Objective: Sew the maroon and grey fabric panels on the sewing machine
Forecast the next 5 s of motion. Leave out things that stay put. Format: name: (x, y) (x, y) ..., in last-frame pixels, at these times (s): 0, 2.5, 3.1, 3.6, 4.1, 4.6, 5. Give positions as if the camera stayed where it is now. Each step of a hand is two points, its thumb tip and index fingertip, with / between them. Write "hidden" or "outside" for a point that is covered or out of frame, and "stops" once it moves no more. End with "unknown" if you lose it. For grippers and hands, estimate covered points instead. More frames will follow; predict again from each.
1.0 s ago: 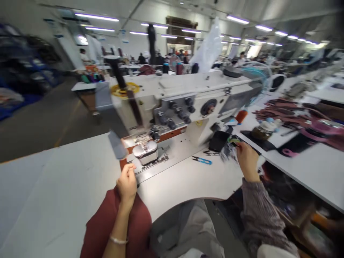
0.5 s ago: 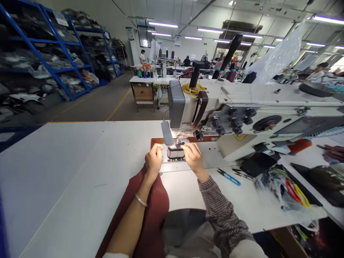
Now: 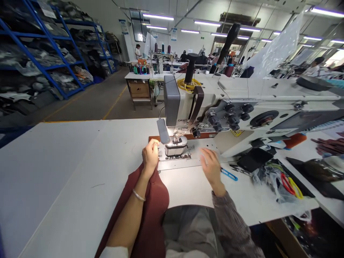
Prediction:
maroon and grey fabric panel: (144, 209) hidden hidden (155, 196) (145, 217) stops
right hand: (202, 158)/(200, 151) (301, 136)/(322, 123) (302, 144)/(302, 137) (310, 143)/(306, 138) (236, 171)/(235, 170) (201, 135)/(198, 134) (198, 133)/(197, 133)

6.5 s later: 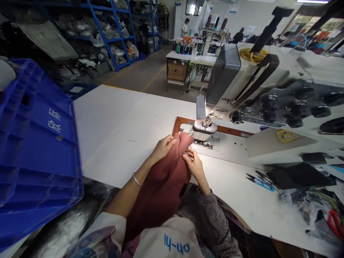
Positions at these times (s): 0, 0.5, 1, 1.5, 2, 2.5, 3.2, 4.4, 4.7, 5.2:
maroon and grey fabric panel: (163, 183) (175, 175) (175, 176) (175, 177) (174, 177) hidden (143, 150) (139, 148) stops
left hand: (176, 140)/(173, 145) (184, 139)/(186, 140) (185, 139)/(187, 140) (186, 139)/(188, 140) (187, 141)/(188, 141) (73, 29)/outside (171, 162)/(173, 163) (166, 160)/(170, 157) (164, 160)/(168, 158) (163, 159)/(167, 159)
right hand: (185, 154)/(186, 150) (194, 151)/(194, 148) (195, 152)/(196, 150) (196, 152)/(196, 149) (195, 152)/(196, 149) (206, 158)/(206, 156) (185, 159)/(182, 159) (181, 157)/(180, 161) (172, 154)/(172, 154) (169, 153)/(170, 152)

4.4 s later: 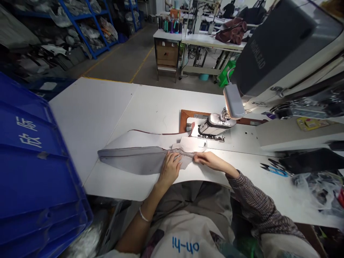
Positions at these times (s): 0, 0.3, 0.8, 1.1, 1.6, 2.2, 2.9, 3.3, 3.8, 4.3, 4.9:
left hand: (180, 163)/(183, 158) (178, 162)/(182, 160) (177, 161)/(181, 160) (178, 161)/(181, 161) (178, 161)/(181, 160) (178, 161)/(182, 160) (179, 161)/(183, 160) (178, 161)/(182, 160) (178, 158)/(179, 158) (178, 154)/(180, 153) (176, 155)/(179, 155)
right hand: (197, 157)/(197, 162) (186, 155)/(186, 155) (181, 153)/(181, 152) (182, 154)/(182, 154) (182, 153)/(182, 154) (187, 150)/(184, 150) (185, 154)/(184, 156) (216, 181)/(217, 179) (188, 157)/(186, 154) (186, 156)/(183, 158) (182, 156)/(183, 157)

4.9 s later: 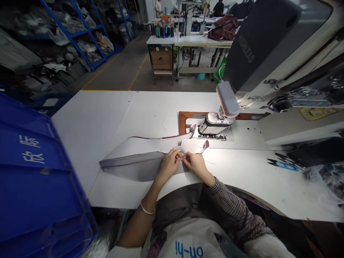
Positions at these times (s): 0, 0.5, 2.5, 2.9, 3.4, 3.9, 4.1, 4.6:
maroon and grey fabric panel: (148, 158) (148, 157) (151, 170) (150, 167) (147, 163) (148, 159) (148, 160) (145, 161)
left hand: (177, 158)/(180, 158) (180, 157)/(183, 160) (183, 159)/(182, 160) (187, 161)/(186, 165) (180, 155)/(179, 157) (175, 150)/(176, 151) stops
right hand: (184, 159)/(185, 159) (186, 165)/(188, 165) (196, 166)/(193, 167) (186, 149)/(186, 150) (179, 148)/(181, 148) (183, 132)/(181, 132) (192, 136)/(188, 132) (179, 148)/(177, 149)

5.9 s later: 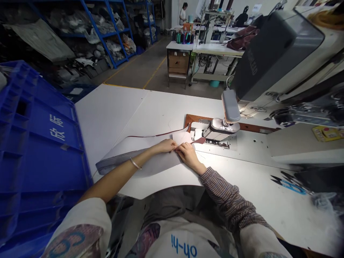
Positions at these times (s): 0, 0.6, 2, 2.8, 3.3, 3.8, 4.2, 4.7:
left hand: (176, 147)/(175, 150) (185, 175)/(184, 171) (180, 157)/(181, 159) (180, 157)/(179, 159) (178, 150)/(177, 157) (179, 151)/(179, 159) (180, 156)/(179, 158) (181, 156)/(180, 155)
right hand: (177, 151)/(176, 151) (177, 152)/(179, 158) (183, 153)/(182, 154) (191, 153)/(187, 151) (180, 163)/(179, 165) (180, 161)/(182, 164) (182, 160)/(184, 163) (193, 165)/(196, 169)

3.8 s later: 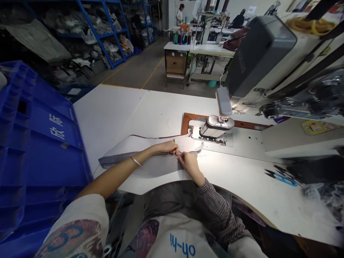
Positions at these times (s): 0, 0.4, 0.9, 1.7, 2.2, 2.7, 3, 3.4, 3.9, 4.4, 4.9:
maroon and grey fabric panel: (148, 156) (147, 156) (146, 158) (157, 159) (155, 158) (156, 159) (155, 159) (155, 161) (159, 160) (154, 164) (167, 174)
blue thread snips: (283, 178) (283, 178) (283, 178) (223, 168) (187, 162) (200, 165) (206, 169) (193, 166) (227, 169) (210, 172) (228, 171)
left hand: (177, 147)/(177, 156) (178, 152)/(177, 154) (179, 152)/(178, 152) (179, 165)/(182, 164) (182, 176)/(187, 175) (190, 179)/(193, 178) (189, 158)/(188, 159) (183, 154)/(181, 156) (174, 210)/(176, 210) (191, 179)/(197, 172) (205, 173)/(203, 170)
right hand: (179, 158)/(181, 160) (180, 156)/(182, 159) (191, 160)/(193, 165) (277, 175)/(276, 174) (185, 165)/(188, 167) (195, 163)/(194, 165) (201, 167)/(201, 169) (191, 168)/(194, 168) (219, 166)/(218, 170) (200, 170)/(203, 174) (216, 168)/(218, 162)

